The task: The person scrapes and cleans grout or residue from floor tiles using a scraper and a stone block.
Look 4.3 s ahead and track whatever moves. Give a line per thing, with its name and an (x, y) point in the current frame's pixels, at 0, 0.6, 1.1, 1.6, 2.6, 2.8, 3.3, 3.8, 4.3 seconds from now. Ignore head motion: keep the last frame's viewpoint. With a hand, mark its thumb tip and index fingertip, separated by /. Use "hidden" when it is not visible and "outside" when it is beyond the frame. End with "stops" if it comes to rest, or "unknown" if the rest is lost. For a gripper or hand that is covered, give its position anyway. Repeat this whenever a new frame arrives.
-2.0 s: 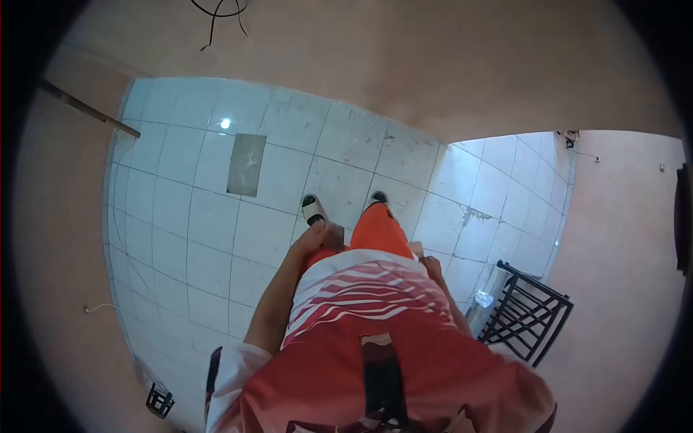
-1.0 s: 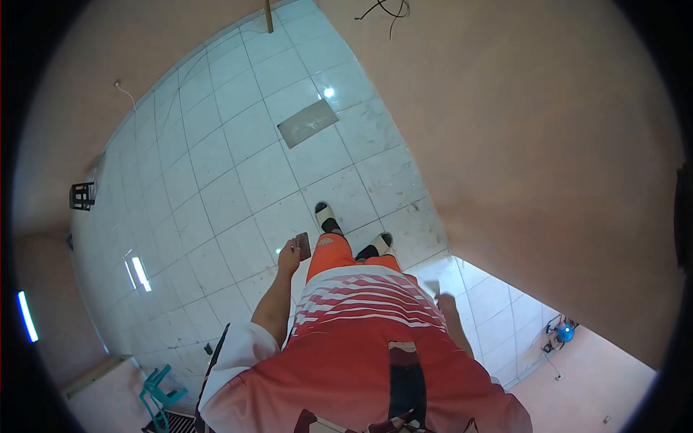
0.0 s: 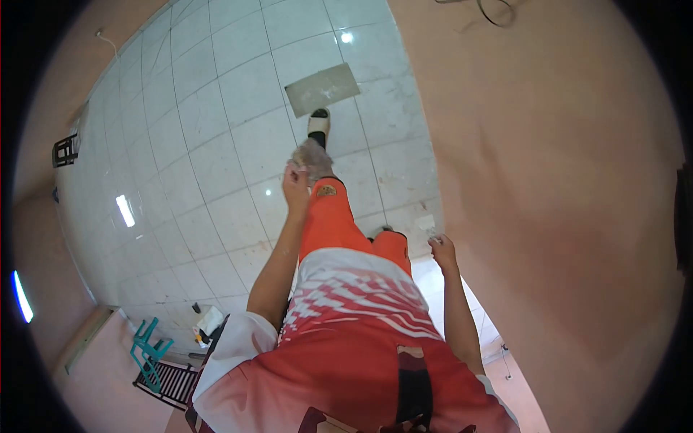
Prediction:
small pale-bladed scraper: (428, 225) (370, 109) (352, 96) (332, 76) (375, 95) (380, 88) (392, 72) (396, 97) (403, 58)
flat brown square block: (312, 160) (352, 121) (346, 134) (342, 131) (346, 125) (348, 129) (357, 127) (369, 116) (384, 104)
gray rectangular sheet: (322, 89) (322, 89) (322, 87) (303, 78) stops
left hand: (303, 168)/(304, 167) (347, 123)/(348, 124) (341, 136)/(342, 138) (336, 133)/(337, 135) (341, 127)/(341, 129) (343, 130)/(343, 132) (351, 128)/(352, 130) (392, 100)/(392, 96) (380, 109)/(383, 104)
right hand: (428, 240)/(430, 242) (372, 113)/(378, 115) (353, 99)/(355, 101) (337, 80)/(338, 78) (378, 91)/(382, 99) (381, 64)/(386, 68) (394, 73)/(400, 79) (400, 98)/(402, 97) (405, 64)/(406, 62)

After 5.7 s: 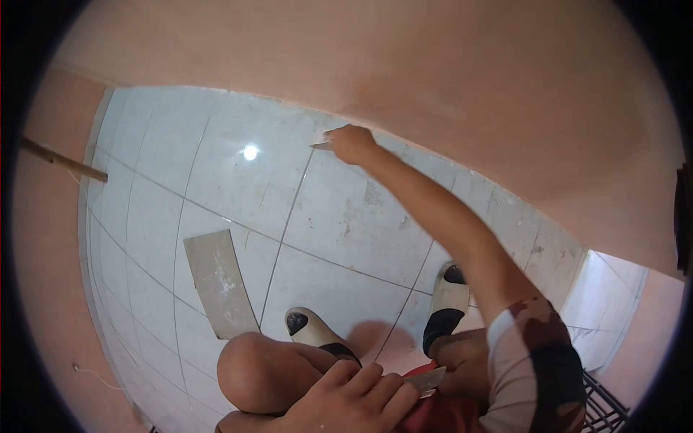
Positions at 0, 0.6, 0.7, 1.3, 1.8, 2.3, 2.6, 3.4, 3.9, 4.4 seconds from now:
small pale-bladed scraper: (323, 141) (362, 157) (382, 150) (427, 181) (547, 262) (557, 259) (546, 253) (562, 263) (559, 260) (572, 257)
flat brown square block: (424, 381) (413, 377) (413, 381) (407, 385) (407, 358) (360, 343) (311, 236) (316, 241) stops
left hand: (402, 417)/(403, 397) (384, 417)/(380, 390) (385, 425)/(384, 393) (383, 428)/(379, 398) (383, 377)/(384, 363) (338, 344)/(339, 336) (298, 229)/(297, 225) (306, 235)/(303, 233) stops
right hand: (340, 147)/(343, 148) (382, 169)/(382, 168) (399, 167)/(396, 162) (446, 188)/(438, 178) (552, 272)/(554, 262) (557, 265)/(558, 261) (549, 263)/(548, 256) (561, 272)/(561, 268) (552, 266)/(552, 263) (564, 262)/(564, 262)

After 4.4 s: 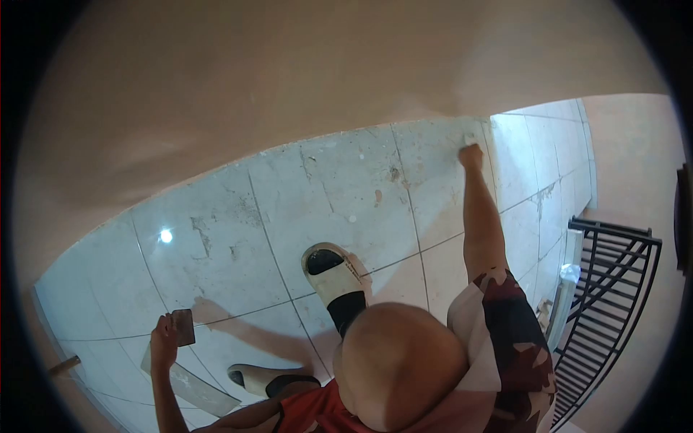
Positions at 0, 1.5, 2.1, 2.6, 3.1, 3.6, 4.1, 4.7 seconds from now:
small pale-bladed scraper: (469, 139) (391, 153) (337, 168) (309, 178) (330, 186) (355, 184) (350, 205) (396, 186)
flat brown square block: (182, 327) (192, 339) (195, 344) (192, 346) (181, 351) (178, 338) stops
left hand: (170, 325)/(169, 325) (181, 337)/(180, 341) (182, 346)/(180, 347) (181, 349)/(180, 348) (173, 355)/(171, 355) (170, 343)/(169, 341) (167, 341)/(167, 338) (167, 342)/(165, 336)
right hand: (462, 151)/(462, 150) (398, 166)/(400, 159) (347, 186)/(347, 171) (320, 196)/(324, 179) (347, 198)/(344, 183) (364, 202)/(368, 186) (362, 219)/(364, 204) (394, 209)/(395, 199)

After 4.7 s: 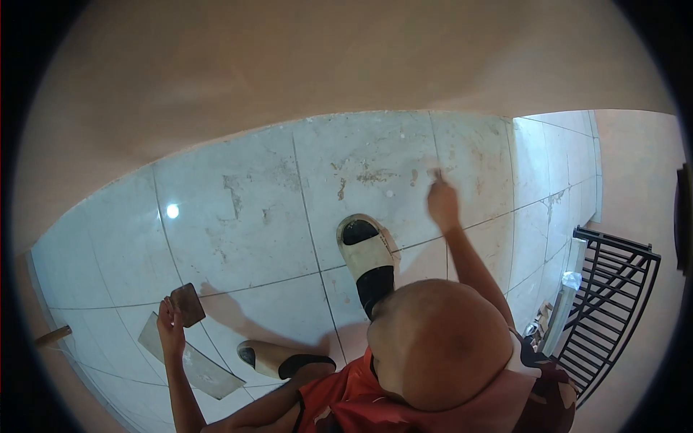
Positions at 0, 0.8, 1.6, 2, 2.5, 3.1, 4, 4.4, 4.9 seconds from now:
small pale-bladed scraper: (434, 167) (379, 187) (441, 140) (437, 140) (407, 158) (425, 187) (426, 182) (420, 200) (415, 193)
right hand: (432, 188)/(432, 179) (388, 206)/(390, 189) (425, 156)/(427, 150) (421, 158)/(424, 148) (427, 183)/(415, 161) (442, 200)/(428, 191) (437, 202)/(429, 186) (422, 216)/(422, 198) (415, 215)/(419, 199)

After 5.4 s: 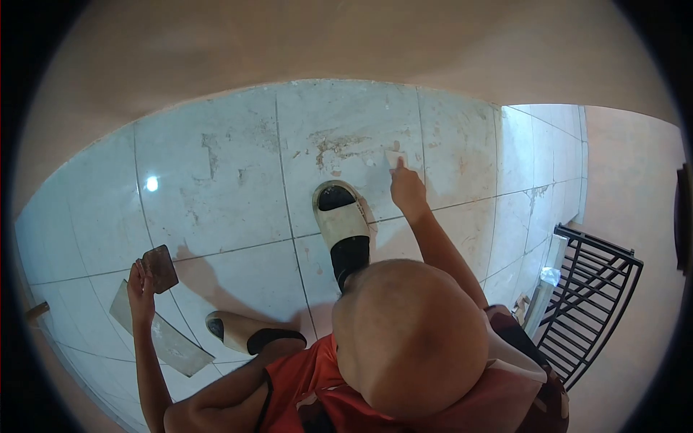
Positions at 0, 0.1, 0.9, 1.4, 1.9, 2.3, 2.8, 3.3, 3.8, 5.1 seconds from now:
flat brown square block: (160, 268) (160, 269) (162, 276) (162, 273) (162, 272) (163, 271) (165, 270) (166, 268) (163, 263) (162, 247)
left hand: (145, 270)/(148, 270) (146, 270)/(147, 267) (150, 278)/(151, 275) (148, 276)/(149, 270) (146, 271)/(150, 272) (148, 272)/(150, 276) (150, 271)/(152, 273) (151, 269)/(153, 270) (148, 262)/(151, 263) (145, 248)/(147, 244)
right hand: (392, 177)/(400, 166) (392, 180)/(400, 170) (399, 173)/(406, 165) (402, 172)/(407, 164) (403, 173)/(409, 163) (402, 171)/(408, 161) stops

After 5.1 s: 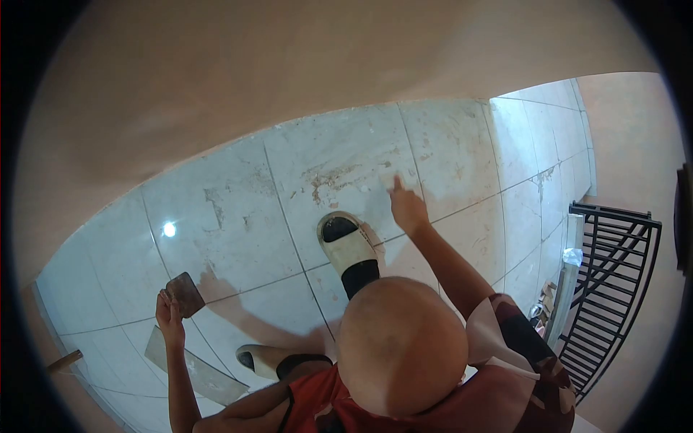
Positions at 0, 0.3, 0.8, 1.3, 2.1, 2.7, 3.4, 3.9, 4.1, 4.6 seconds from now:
small pale-bladed scraper: (392, 180) (391, 182) (396, 169) (403, 174) (415, 184) (415, 197) (414, 191) (409, 191) (411, 172) (409, 165)
left hand: (171, 297)/(172, 293) (171, 300)/(172, 299) (171, 303)/(174, 301) (171, 312)/(172, 306) (175, 302)/(177, 300) (173, 294)/(177, 293) (172, 299)/(174, 293) stops
right hand: (391, 190)/(398, 179) (390, 190)/(397, 179) (390, 181)/(398, 171) (409, 195)/(408, 178) (421, 207)/(418, 192) (417, 210)/(419, 198) (415, 201)/(417, 190) (411, 201)/(414, 192) (410, 190)/(414, 181) (409, 177)/(414, 173)

